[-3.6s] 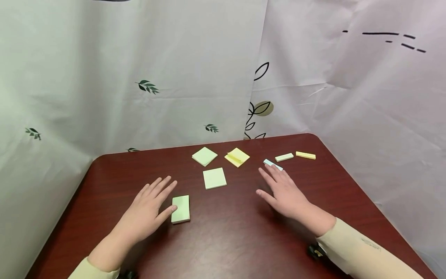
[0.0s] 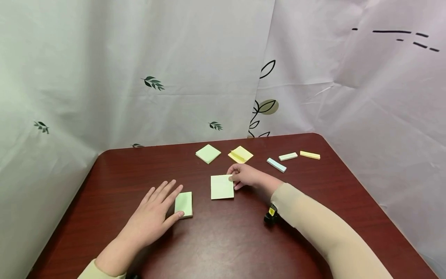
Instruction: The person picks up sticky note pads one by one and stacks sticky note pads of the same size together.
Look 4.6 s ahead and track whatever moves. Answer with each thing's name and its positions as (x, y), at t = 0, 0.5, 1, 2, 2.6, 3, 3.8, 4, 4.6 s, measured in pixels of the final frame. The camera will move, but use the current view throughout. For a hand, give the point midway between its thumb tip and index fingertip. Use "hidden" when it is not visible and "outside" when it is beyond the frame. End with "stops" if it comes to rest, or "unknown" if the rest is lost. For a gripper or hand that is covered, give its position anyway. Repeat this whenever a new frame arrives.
light green square sticky note pad: (222, 187) (221, 200) stops
right hand: (225, 179) (223, 192) (223, 192) (222, 192) (216, 210) stops

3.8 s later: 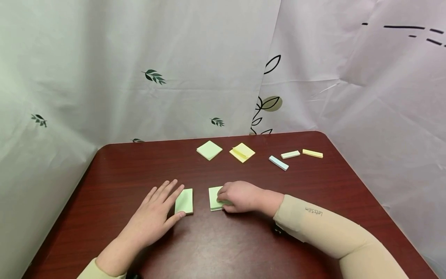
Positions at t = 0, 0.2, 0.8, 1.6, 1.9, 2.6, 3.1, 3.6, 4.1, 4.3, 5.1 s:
right hand: (218, 206) (218, 206) (218, 207) (218, 200) (230, 184) (256, 176) (256, 177) unknown

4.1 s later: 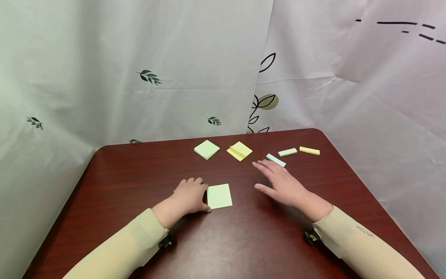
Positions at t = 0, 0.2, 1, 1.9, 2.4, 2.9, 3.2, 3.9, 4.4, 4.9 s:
right hand: (252, 176) (252, 176) (252, 175) (229, 163) (211, 149) (208, 151) (209, 153) (209, 151) (210, 142) (218, 141)

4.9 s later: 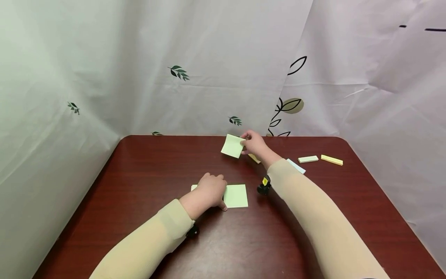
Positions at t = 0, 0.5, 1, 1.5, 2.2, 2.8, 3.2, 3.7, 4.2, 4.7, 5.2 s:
light green square sticky note pad: (233, 146) (249, 160) (260, 179) (267, 194) stops
right hand: (238, 140) (253, 154) (263, 172) (270, 186) (270, 189) (270, 189) (270, 189) (270, 187) (264, 195) (262, 208) (263, 207)

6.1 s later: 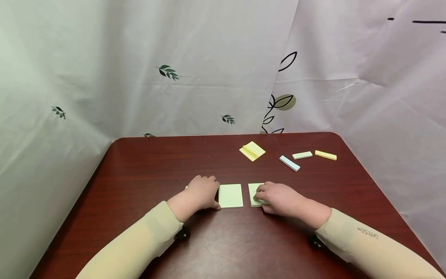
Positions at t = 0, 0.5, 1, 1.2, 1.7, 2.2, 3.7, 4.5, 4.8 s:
light green square sticky note pad: (261, 195) (261, 194) (261, 194) (261, 194) (261, 194) (261, 194) (262, 194) (262, 192) (251, 193)
right hand: (258, 205) (258, 204) (259, 204) (259, 204) (258, 205) (257, 202) (266, 191) (265, 184) (255, 186)

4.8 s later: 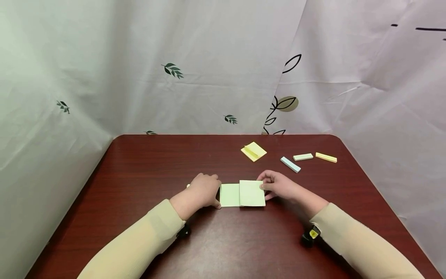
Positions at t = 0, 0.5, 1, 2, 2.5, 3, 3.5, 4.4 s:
light green square sticky note pad: (252, 193) (238, 193) (237, 193) (234, 194) stops
right hand: (256, 186) (242, 187) (238, 188) (232, 190) (230, 190) stops

